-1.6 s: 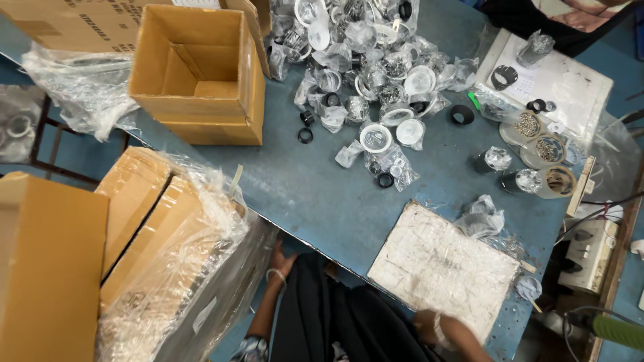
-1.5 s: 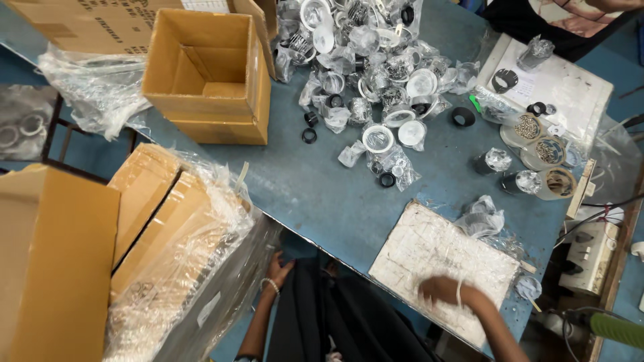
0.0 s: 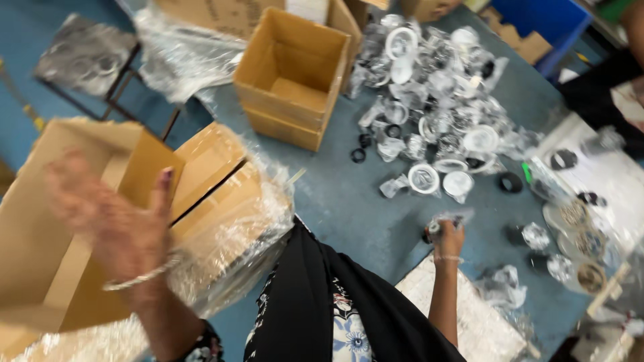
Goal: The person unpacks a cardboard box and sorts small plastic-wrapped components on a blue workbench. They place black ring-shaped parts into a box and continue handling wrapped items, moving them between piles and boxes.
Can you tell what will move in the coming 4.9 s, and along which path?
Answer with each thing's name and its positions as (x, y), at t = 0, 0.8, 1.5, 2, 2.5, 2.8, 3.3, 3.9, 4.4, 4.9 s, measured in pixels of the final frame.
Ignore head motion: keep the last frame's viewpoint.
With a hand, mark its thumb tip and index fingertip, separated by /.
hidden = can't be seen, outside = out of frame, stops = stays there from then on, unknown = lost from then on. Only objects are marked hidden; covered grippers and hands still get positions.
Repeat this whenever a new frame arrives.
long open cardboard box: (75, 221) (153, 190) (175, 179) (174, 191) stops
small metal part in clear bag: (446, 222) (336, 117) (346, 121) (301, 95) stops
black plastic ring: (358, 155) (358, 155) (358, 155) (358, 155) (358, 155) (364, 146) (353, 155) (368, 134) (371, 136) (310, 111)
black plastic ring: (365, 140) (365, 140) (365, 140) (365, 140) (357, 141) (353, 141) (347, 142) (363, 125) (342, 115) (296, 92)
black plastic ring: (393, 131) (393, 131) (393, 131) (387, 136) (381, 140) (415, 141) (422, 147) (419, 134) (430, 164) (366, 137)
black plastic ring: hidden hidden hidden hidden hidden hidden hidden hidden (428, 159) (367, 123)
left hand: (167, 184)/(75, 165) (204, 215)/(199, 197) (221, 228)/(206, 199) (310, 200)/(311, 190) (363, 155)/(357, 136) (361, 156)/(363, 136) (352, 138)/(343, 144) (371, 126)/(372, 122) (370, 132)/(367, 131) (296, 121)/(286, 118)
right hand: (441, 216)/(444, 213) (349, 112)/(342, 108) (358, 116)/(353, 112) (375, 72)/(389, 61) (382, 139)/(386, 132) (416, 143)/(419, 134) (419, 144)/(424, 143) (405, 141)/(415, 129) (430, 166)/(431, 162) (360, 144)/(363, 122)

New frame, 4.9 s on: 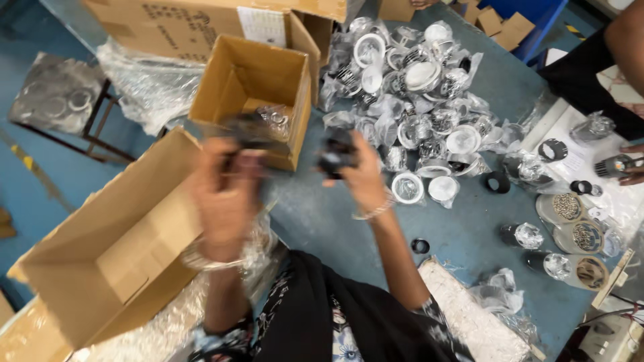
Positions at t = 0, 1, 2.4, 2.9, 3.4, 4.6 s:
long open cardboard box: (121, 241) (147, 240) (157, 239) stops
black plastic ring: (421, 246) (418, 245) (161, 257) (170, 258) stops
black plastic ring: (247, 161) (193, 244) stops
black plastic ring: (245, 131) (151, 249) stops
black plastic ring: (335, 161) (219, 191) stops
black plastic ring: (339, 142) (179, 216) stops
black plastic ring: hidden (457, 166) (462, 163) (349, 200) (140, 236) hidden
white ring fixture in plastic wrap: (422, 75) (422, 75) (422, 75) (422, 75) (422, 75) (415, 120)
left hand: (252, 158)/(242, 156) (189, 288)/(193, 273) (172, 252)/(143, 237) (312, 253)/(310, 200) (173, 236)/(135, 227) (402, 133)/(394, 101)
right hand: (334, 166)/(335, 141) (403, 242)/(419, 225) (452, 158)/(457, 156) (354, 216)/(352, 211) (329, 207)/(317, 197) (419, 126)/(426, 110)

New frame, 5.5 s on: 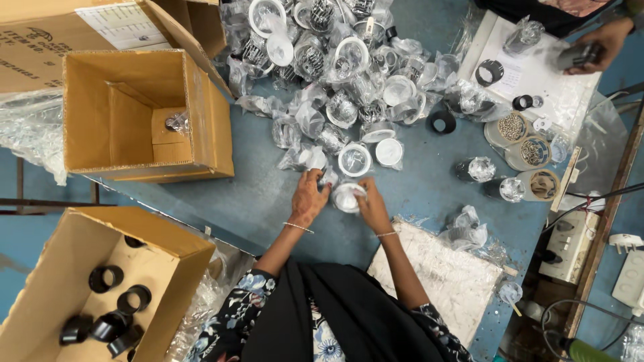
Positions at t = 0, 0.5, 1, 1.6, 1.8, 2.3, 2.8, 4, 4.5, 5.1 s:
white ring fixture in plastic wrap: (348, 197) (342, 211) (344, 222) stops
white ring fixture in plastic wrap: (354, 159) (354, 159) (354, 159) (354, 159) (354, 159) (354, 159) (355, 159) (366, 196) stops
white reflector cup in plastic wrap: (388, 152) (388, 152) (388, 152) (387, 172) (382, 206) (435, 199) (443, 204) stops
white reflector cup in plastic wrap: (313, 158) (313, 158) (306, 163) (353, 190) (378, 208) (435, 200) (442, 204) stops
small clear lens in plastic wrap: (328, 178) (328, 178) (328, 178) (328, 178) (328, 178) (328, 178) (289, 184) (286, 184) stops
finned heat sink in plastic wrap: (333, 139) (333, 139) (333, 139) (333, 139) (333, 139) (333, 139) (333, 139) (316, 188) (314, 191) (310, 190)
left hand: (330, 182)/(321, 172) (314, 170)/(314, 159) (304, 172)/(297, 168) (341, 203)/(342, 196) (360, 213)/(365, 208) (329, 187)/(322, 160) (286, 175)/(286, 163) (278, 183)/(261, 171) (293, 221)/(289, 218) (292, 198)/(292, 197)
right hand: (355, 192)/(359, 185) (345, 211)/(347, 200) (394, 175)/(397, 176) (385, 173)/(385, 163) (377, 201)/(377, 193) (434, 200)/(461, 180) (328, 175)/(329, 156) (302, 186)/(323, 181) (300, 183)/(321, 168) (352, 186)/(350, 185)

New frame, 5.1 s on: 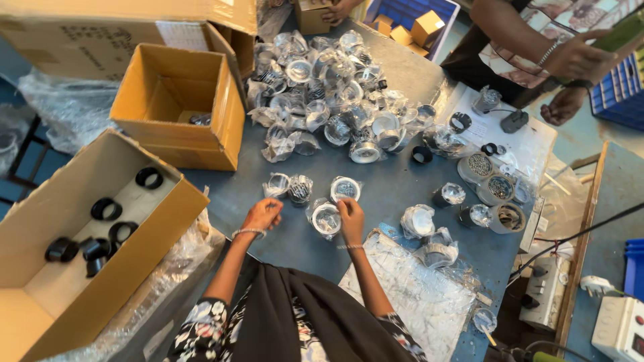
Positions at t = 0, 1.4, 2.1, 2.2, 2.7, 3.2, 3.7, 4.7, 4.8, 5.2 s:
white-rimmed housing in plastic wrap: hidden (348, 107) (337, 152) (337, 157) (325, 174) (327, 178) (327, 178) (327, 178) (327, 178) hidden
small round metal part in clear bag: hidden hidden hidden hidden hidden hidden (382, 174) (372, 190) (380, 186) (379, 219)
left hand: (284, 203)/(284, 205) (344, 108)/(352, 92) (336, 146)/(339, 137) (330, 152)/(337, 142) (320, 167)/(322, 164) (322, 138)/(324, 128) (331, 143)/(323, 135) (341, 150)/(337, 151) (351, 147)/(341, 146) (360, 156)/(343, 144)
right hand: (339, 198)/(338, 199) (351, 245)/(357, 240) (353, 237)/(358, 233) (354, 237)/(360, 233) (399, 149)/(402, 151) (373, 125)/(371, 116) (379, 172)/(382, 162) (366, 177)/(378, 162) (369, 173)/(380, 165) (385, 200)/(382, 197)

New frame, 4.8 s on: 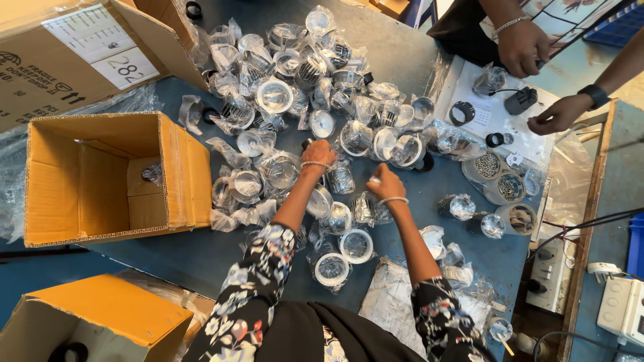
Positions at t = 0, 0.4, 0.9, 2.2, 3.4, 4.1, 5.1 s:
small round metal part in clear bag: (374, 182) (380, 223) (390, 232) (177, 112) (140, 193) stops
left hand: (338, 152)/(327, 150) (350, 159)/(328, 146) (342, 141)/(331, 138) (193, 112)/(138, 108) (336, 196)/(334, 190) (323, 171)/(325, 163) (216, 114)/(210, 114)
right hand: (364, 182)/(374, 169) (387, 217)/(382, 212) (398, 236)/(393, 223) (375, 222)/(370, 217) (400, 213)/(394, 222) (379, 229)/(384, 226) (309, 139)/(313, 106)

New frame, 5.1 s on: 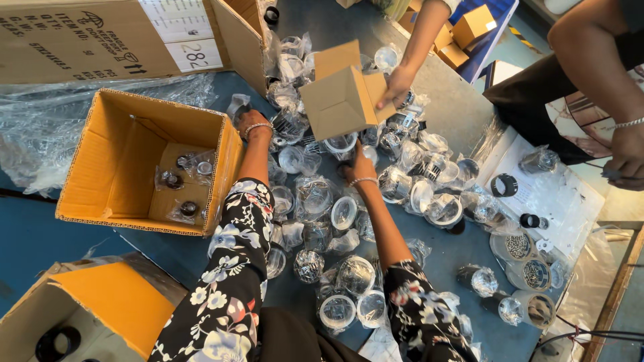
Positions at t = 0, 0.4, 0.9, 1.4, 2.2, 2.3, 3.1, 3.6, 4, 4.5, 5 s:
long open cardboard box: (86, 322) (86, 322) (86, 322) (86, 322) outside outside outside stops
black plastic ring: (245, 114) (280, 113) (326, 174) (194, 359) hidden hidden hidden hidden hidden hidden hidden
black plastic ring: (347, 166) (352, 174) (370, 195) (204, 163) hidden hidden hidden hidden hidden hidden hidden
clear round part in plastic wrap: (315, 196) (315, 196) (315, 196) (315, 196) (315, 196) (315, 196) (319, 180) (320, 160) (316, 196) (321, 208) (321, 208)
left hand: (259, 116)/(253, 114) (282, 109)/(270, 110) (323, 167)/(338, 167) outside/(197, 339) outside outside (325, 181)/(317, 155) (318, 147)/(308, 150) (315, 188)/(305, 191) (304, 170)/(297, 166) (279, 134)/(270, 120)
right hand: (344, 166)/(356, 134) (348, 176)/(353, 159) (368, 190)/(361, 179) (203, 153)/(184, 116) (142, 312)/(132, 291) (125, 344)/(125, 326) (335, 215)/(338, 204) (293, 198)/(311, 191) (359, 187)/(371, 176) (361, 174)/(365, 168) (366, 195)/(365, 198)

